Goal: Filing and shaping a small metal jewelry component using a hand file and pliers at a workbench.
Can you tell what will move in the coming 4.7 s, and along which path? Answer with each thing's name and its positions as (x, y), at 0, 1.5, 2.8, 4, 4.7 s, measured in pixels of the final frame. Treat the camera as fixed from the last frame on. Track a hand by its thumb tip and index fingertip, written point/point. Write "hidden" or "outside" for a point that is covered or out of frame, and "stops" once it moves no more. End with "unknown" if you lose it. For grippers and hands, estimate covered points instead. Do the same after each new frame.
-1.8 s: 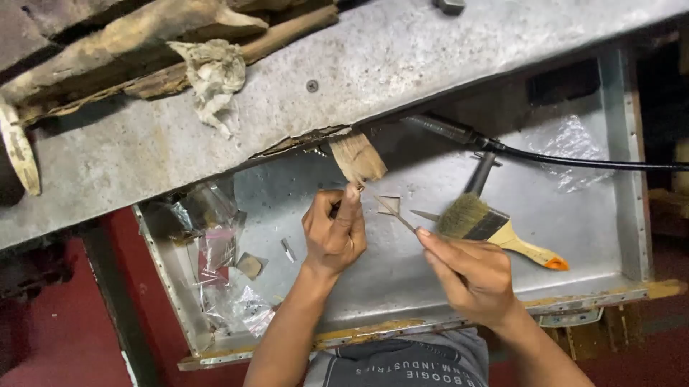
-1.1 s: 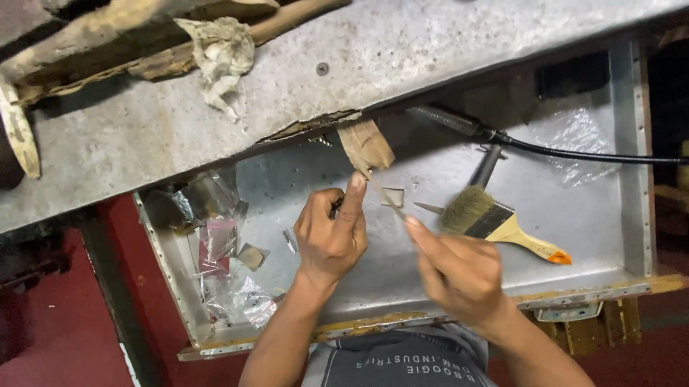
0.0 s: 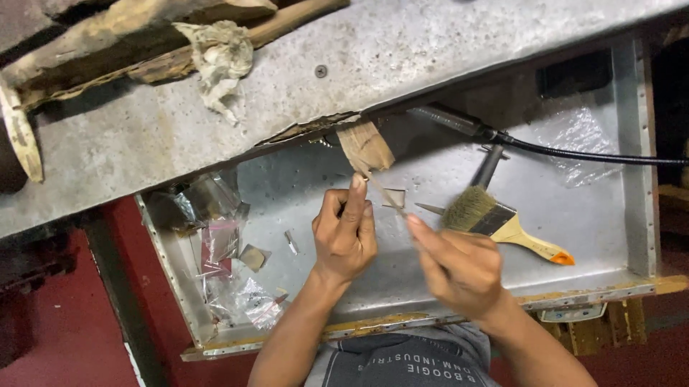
red-handled pliers: (344, 210) (349, 218) (359, 283) (361, 277) (362, 274)
thin needle file: (390, 199) (428, 206) (458, 200) (412, 219) (411, 236)
small gold jewelry piece: (365, 178) (378, 193) (417, 251) (408, 255) (406, 254)
left hand: (361, 203)/(359, 177) (356, 222)/(349, 188) (358, 295)/(391, 255) (361, 290)/(391, 252) (360, 286)/(391, 245)
right hand: (421, 239)/(404, 223) (427, 235)/(435, 202) (416, 258)/(423, 240) (408, 260)/(404, 240) (407, 259)/(403, 240)

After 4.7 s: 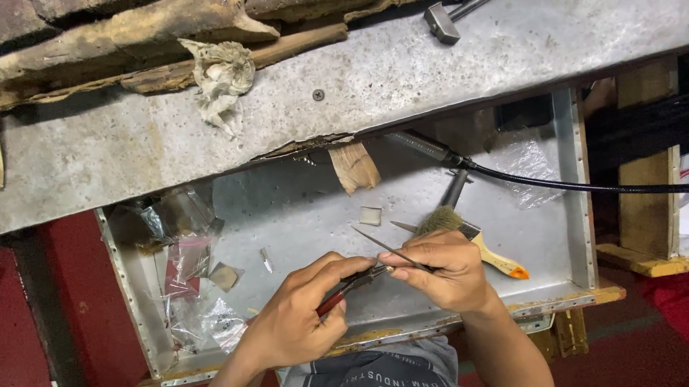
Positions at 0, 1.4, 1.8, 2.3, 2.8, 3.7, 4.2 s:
red-handled pliers: (346, 288) (316, 219) (315, 219) (317, 220) (317, 217) (318, 227) (315, 213)
thin needle file: (392, 250) (381, 221) (356, 196) (379, 221) (366, 211) (356, 201) (374, 213)
small gold jewelry piece: (388, 268) (355, 197) stops
left hand: (343, 300)/(374, 259) (320, 215)/(347, 203) (318, 216)/(345, 203) (314, 219)/(344, 202) (321, 216)/(344, 200) (334, 224)/(343, 202) (312, 213)/(350, 195)
right hand: (389, 272)/(385, 254) (413, 257)/(409, 240) (396, 243)/(390, 228) (408, 257)/(406, 241) (395, 250)/(390, 234) (389, 245)/(385, 228) (403, 244)/(391, 229)

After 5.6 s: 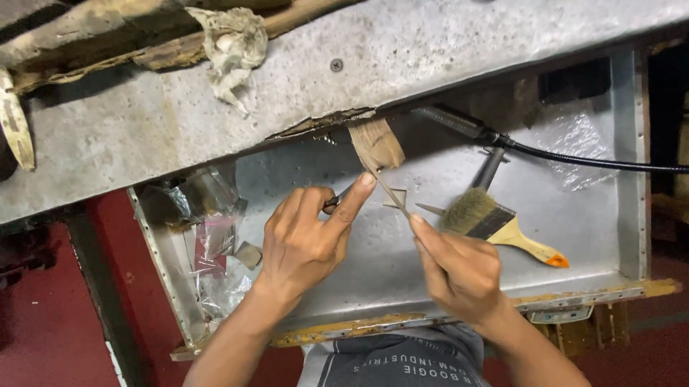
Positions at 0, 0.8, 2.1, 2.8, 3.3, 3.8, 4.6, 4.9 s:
red-handled pliers: (334, 201) (330, 197) (337, 201) (341, 212) (363, 271) (365, 294) (285, 244) (291, 244)
thin needle file: (390, 191) (406, 195) (400, 200) (384, 191) (435, 186) (417, 205) (397, 201) (395, 194)
small gold jewelry piece: (377, 172) (375, 173) (376, 173) (375, 171) (402, 234) (412, 257) (408, 256) (405, 255)
left hand: (331, 200)/(365, 186) (329, 191)/(364, 182) (337, 200)/(365, 184) (361, 206)/(368, 178) (379, 293)/(384, 230) (373, 314)/(400, 253) (294, 258)/(298, 223) (320, 260)/(310, 227)
right hand: (422, 235)/(419, 219) (437, 236)/(435, 221) (426, 240)/(427, 223) (419, 231)/(404, 215) (435, 256)/(442, 227) (412, 261)/(422, 235) (423, 260)/(409, 249) (419, 254)/(407, 256)

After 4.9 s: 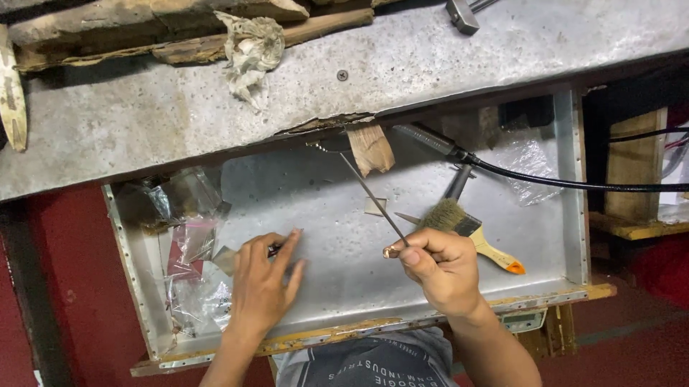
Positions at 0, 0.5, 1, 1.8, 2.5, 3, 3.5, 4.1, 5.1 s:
thin needle file: (377, 202) (365, 215) (382, 217) (413, 257) (421, 254) stops
small gold jewelry piece: (392, 252) (388, 261) (386, 263) (423, 321) hidden hidden hidden hidden hidden
left hand: (303, 264)/(296, 230) (382, 269)/(381, 250) (379, 265)/(376, 252) (420, 318)/(420, 308) (371, 284)/(372, 269) (347, 270)/(346, 246) (331, 255)/(358, 225) (367, 286)/(372, 269) (361, 285)/(362, 262)
right hand: (406, 250)/(393, 253) (402, 258)/(392, 265) (401, 265)/(397, 255) (425, 342)/(448, 311) (518, 309)/(521, 302) (584, 330)/(597, 325) (325, 301)/(343, 279) (438, 265)/(448, 255) (534, 312)/(535, 305)

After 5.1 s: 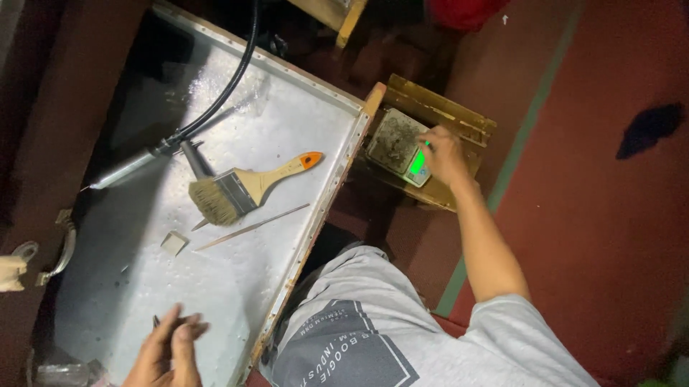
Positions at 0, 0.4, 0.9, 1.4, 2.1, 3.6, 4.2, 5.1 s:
small gold jewelry piece: hidden hidden hidden (134, 331) (96, 347) (105, 326) (2, 289) outside
paintbrush with orange-tipped wooden handle: (245, 189) (245, 189) (245, 189) (243, 190) (286, 180) (262, 131) stops
wide tapered hand file: (200, 225) (200, 225) (200, 225) (200, 225) (200, 225) (96, 280) (89, 258) (61, 265)
left hand: (182, 324)/(175, 304) (260, 334)/(259, 326) (238, 323)/(208, 307) (143, 332)/(127, 325) (111, 343)/(82, 347) (98, 335)/(71, 339) (13, 295)/outside outside
right hand: (419, 144)/(416, 139) (403, 164)/(411, 159) (286, 212)/(265, 219) (251, 231)/(209, 191) (288, 195)/(274, 155) (119, 305)/(141, 306) (152, 264)/(108, 256) (124, 255)/(79, 261)

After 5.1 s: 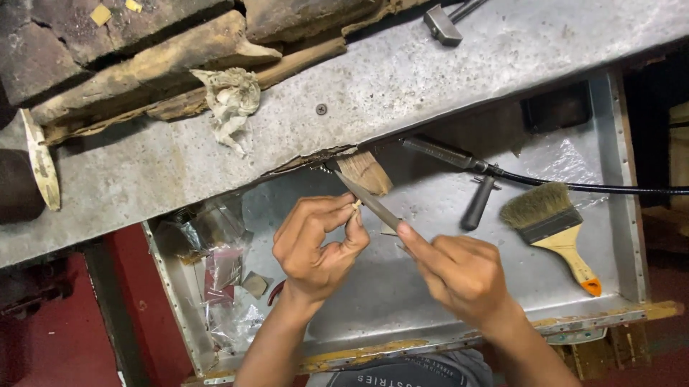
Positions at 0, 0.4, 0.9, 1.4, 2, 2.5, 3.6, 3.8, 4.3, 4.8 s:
wide tapered hand file: (372, 204) (379, 213) (376, 211) (353, 197) (363, 202) (362, 204) (389, 219) (348, 192) (392, 221) (354, 197)
right hand: (415, 243)/(405, 229) (421, 249)/(413, 235) (428, 246)/(408, 234) (411, 230)/(384, 218) (413, 240)/(390, 226) (411, 234)/(392, 223) (435, 249)/(415, 236) (403, 226)/(383, 213) (438, 252)/(419, 239) (412, 230)/(388, 220)

